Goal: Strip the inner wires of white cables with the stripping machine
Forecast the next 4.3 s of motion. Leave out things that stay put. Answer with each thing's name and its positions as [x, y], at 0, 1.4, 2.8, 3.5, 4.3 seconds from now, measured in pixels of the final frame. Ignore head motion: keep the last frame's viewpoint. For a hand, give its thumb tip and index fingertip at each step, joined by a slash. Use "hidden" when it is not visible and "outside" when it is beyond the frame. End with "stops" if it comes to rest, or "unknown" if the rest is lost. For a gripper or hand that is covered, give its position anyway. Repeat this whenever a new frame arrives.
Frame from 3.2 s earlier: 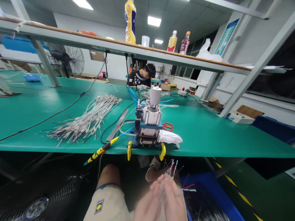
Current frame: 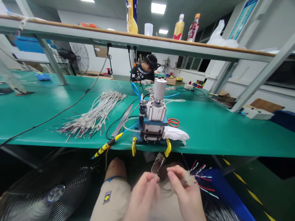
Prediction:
bundle of white cables: [190, 179] [184, 190] stops
single white cable: [159, 175] [161, 182] [155, 176] stops
left hand: [155, 177]/[159, 183] [158, 179]/[161, 181] [148, 176]/[152, 166] [155, 170]/[153, 176] [160, 174]/[155, 179]
right hand: [170, 173]/[168, 173] [162, 184]/[159, 189] [159, 184]/[159, 186] [163, 185]/[161, 188] [163, 186]/[161, 189]

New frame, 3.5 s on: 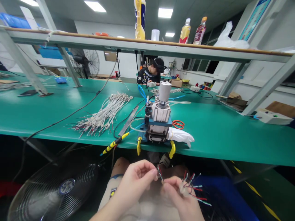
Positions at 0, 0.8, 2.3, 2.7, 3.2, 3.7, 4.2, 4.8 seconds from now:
bundle of white cables: [186, 188] [185, 190] [185, 190] [187, 189] [186, 191] [181, 193] [186, 187] [207, 173]
single white cable: [159, 175] [159, 176] [156, 185] [160, 182] [160, 185] [152, 187] [165, 178] [161, 160]
left hand: [159, 168]/[157, 175] [163, 173]/[158, 177] [150, 175]/[145, 201] [146, 178]/[147, 198] [159, 188]/[160, 194] [146, 179]/[142, 182] [163, 185]/[162, 178] [165, 169]/[166, 173]
right hand: [166, 183]/[164, 186] [166, 184]/[164, 188] [162, 188]/[163, 188] [164, 184]/[164, 183] [163, 187]/[164, 186] [158, 188]/[159, 191] [167, 179]/[167, 186] [189, 159]/[181, 157]

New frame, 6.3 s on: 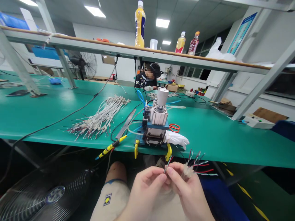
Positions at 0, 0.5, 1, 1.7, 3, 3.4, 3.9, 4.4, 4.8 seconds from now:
bundle of white cables: [189, 171] [184, 172] [184, 173] [184, 176] [187, 178] [189, 174] [186, 175] [187, 176] [188, 180]
single white cable: [166, 169] [166, 173] [165, 172] [160, 172] [164, 172] [165, 174] [162, 174] [162, 175] [161, 181]
left hand: [171, 174]/[170, 176] [166, 178]/[170, 183] [162, 178]/[168, 182] [162, 176]/[161, 177] [168, 179]/[168, 182] [165, 180]/[166, 184] [164, 180]/[163, 183] [162, 182]/[163, 180] [157, 171]/[154, 177]
right hand: [167, 168]/[166, 170] [166, 173]/[168, 177] [165, 174]/[166, 176] [163, 173]/[162, 175] [164, 174]/[161, 174] [165, 169]/[163, 173] [164, 170]/[162, 174] [161, 172]/[161, 179] [166, 172]/[163, 177]

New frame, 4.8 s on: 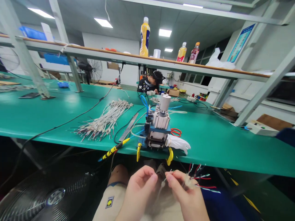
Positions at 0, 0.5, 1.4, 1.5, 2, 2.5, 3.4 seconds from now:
bundle of white cables: [190, 183] [192, 185] [191, 179] [192, 179] [189, 177] [186, 172] [181, 165]
single white cable: [163, 183] [163, 181] [167, 176] [167, 176] [167, 180] [168, 185] [166, 169]
left hand: [159, 173]/[157, 179] [151, 172]/[154, 173] [169, 178]/[169, 184] [169, 178]/[169, 185] [167, 185]/[170, 196] [170, 181]/[168, 193] [166, 169]/[165, 174]
right hand: [168, 174]/[165, 180] [169, 174]/[165, 180] [169, 173]/[165, 172] [170, 172]/[166, 171] [169, 170]/[168, 179] unknown

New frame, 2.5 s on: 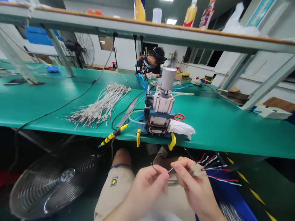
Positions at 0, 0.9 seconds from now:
bundle of white cables: [190, 159] [184, 151]
single white cable: [169, 173] [167, 156]
left hand: [172, 170]/[169, 180] [167, 155]/[166, 160]

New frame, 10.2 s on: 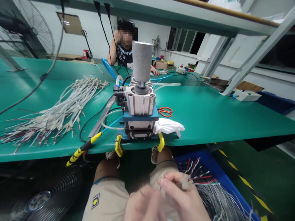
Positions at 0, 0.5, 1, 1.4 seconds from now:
bundle of white cables: [187, 182] [184, 180] [173, 170] [180, 173]
single white cable: [162, 182] [161, 183] [153, 175] [134, 145]
right hand: [161, 177]/[163, 188] [159, 176]/[164, 188] [153, 165]/[155, 178] [161, 165]/[156, 173]

